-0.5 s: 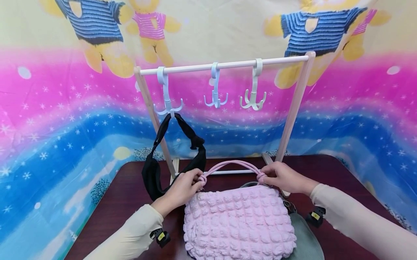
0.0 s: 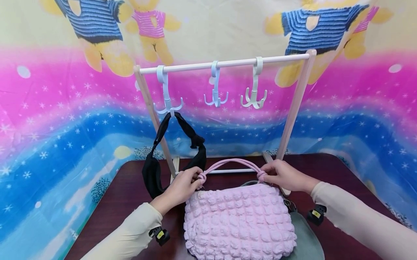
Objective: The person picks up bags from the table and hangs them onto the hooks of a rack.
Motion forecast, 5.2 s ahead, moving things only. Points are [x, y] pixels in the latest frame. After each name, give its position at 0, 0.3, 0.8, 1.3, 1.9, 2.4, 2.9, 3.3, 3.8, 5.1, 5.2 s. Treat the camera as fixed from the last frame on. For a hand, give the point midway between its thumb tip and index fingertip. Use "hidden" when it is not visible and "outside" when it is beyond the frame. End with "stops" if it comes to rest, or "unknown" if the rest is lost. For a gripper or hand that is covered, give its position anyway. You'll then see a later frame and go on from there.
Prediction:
pink puffy handbag: [239, 220] [239, 220] [239, 219] [238, 219] [238, 217] [237, 216] [236, 215] [236, 215] [235, 213] [234, 210] [233, 209]
left hand: [207, 178] [207, 177] [207, 177] [206, 175] [205, 174] [205, 173] [204, 172] [204, 170] [204, 168] [202, 163] [202, 161]
right hand: [260, 180] [261, 179] [261, 178] [261, 177] [261, 175] [261, 174] [261, 172] [261, 171] [261, 169] [260, 165] [259, 165]

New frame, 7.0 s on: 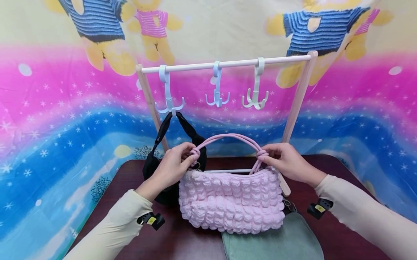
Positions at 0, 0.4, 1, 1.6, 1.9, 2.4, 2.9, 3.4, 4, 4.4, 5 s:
pink puffy handbag: [231, 199] [231, 198] [230, 192] [228, 182] [228, 182] [227, 180] [226, 178] [225, 175] [224, 173] [223, 171] [222, 168]
left hand: [200, 154] [200, 152] [199, 150] [199, 146] [198, 144] [197, 141] [196, 139] [196, 136] [193, 131] [193, 128] [193, 124]
right hand: [260, 158] [260, 156] [262, 152] [261, 148] [262, 147] [260, 143] [260, 140] [259, 138] [257, 135] [256, 131] [256, 126]

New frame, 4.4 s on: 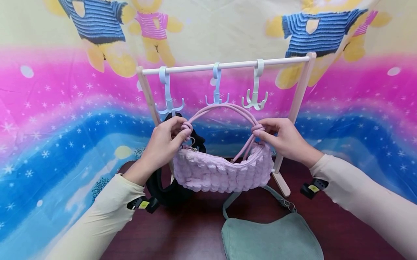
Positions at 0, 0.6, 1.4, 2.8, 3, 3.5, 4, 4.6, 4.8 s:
left hand: [192, 129] [193, 125] [194, 120] [196, 120] [196, 121] [197, 122] [197, 124] [197, 128] [198, 129]
right hand: [256, 132] [255, 127] [252, 121] [247, 124] unknown

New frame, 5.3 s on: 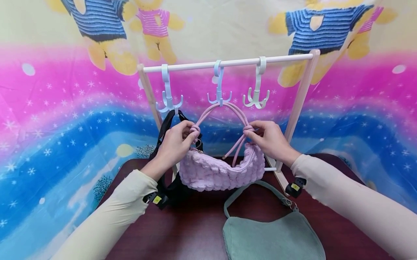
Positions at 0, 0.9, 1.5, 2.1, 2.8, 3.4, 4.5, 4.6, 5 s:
left hand: [200, 131] [204, 136] [205, 138] [204, 140] [203, 142] [202, 142] [198, 146] [198, 146] [197, 149]
right hand: [246, 131] [244, 134] [243, 135] [241, 137] [240, 137] [241, 136] [246, 136] stops

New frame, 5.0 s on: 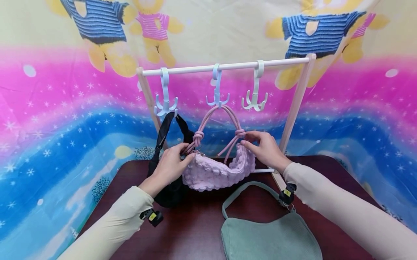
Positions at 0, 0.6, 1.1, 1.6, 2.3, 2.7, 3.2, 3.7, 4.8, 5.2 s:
left hand: [196, 150] [193, 157] [192, 162] [192, 168] [196, 176] [200, 182] [206, 190] [215, 195] [220, 198] [222, 201]
right hand: [244, 139] [246, 140] [247, 141] [248, 144] [250, 151] [251, 155] [254, 162] [257, 169] [262, 179] [264, 180]

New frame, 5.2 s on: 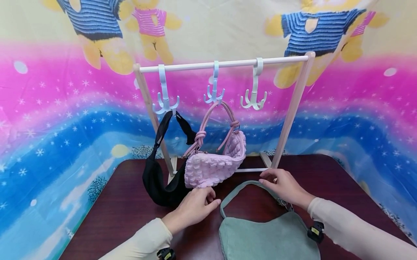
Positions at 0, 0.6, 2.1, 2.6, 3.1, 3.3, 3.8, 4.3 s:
right hand: [262, 180] [266, 181] [276, 193] [278, 197] [278, 202] stops

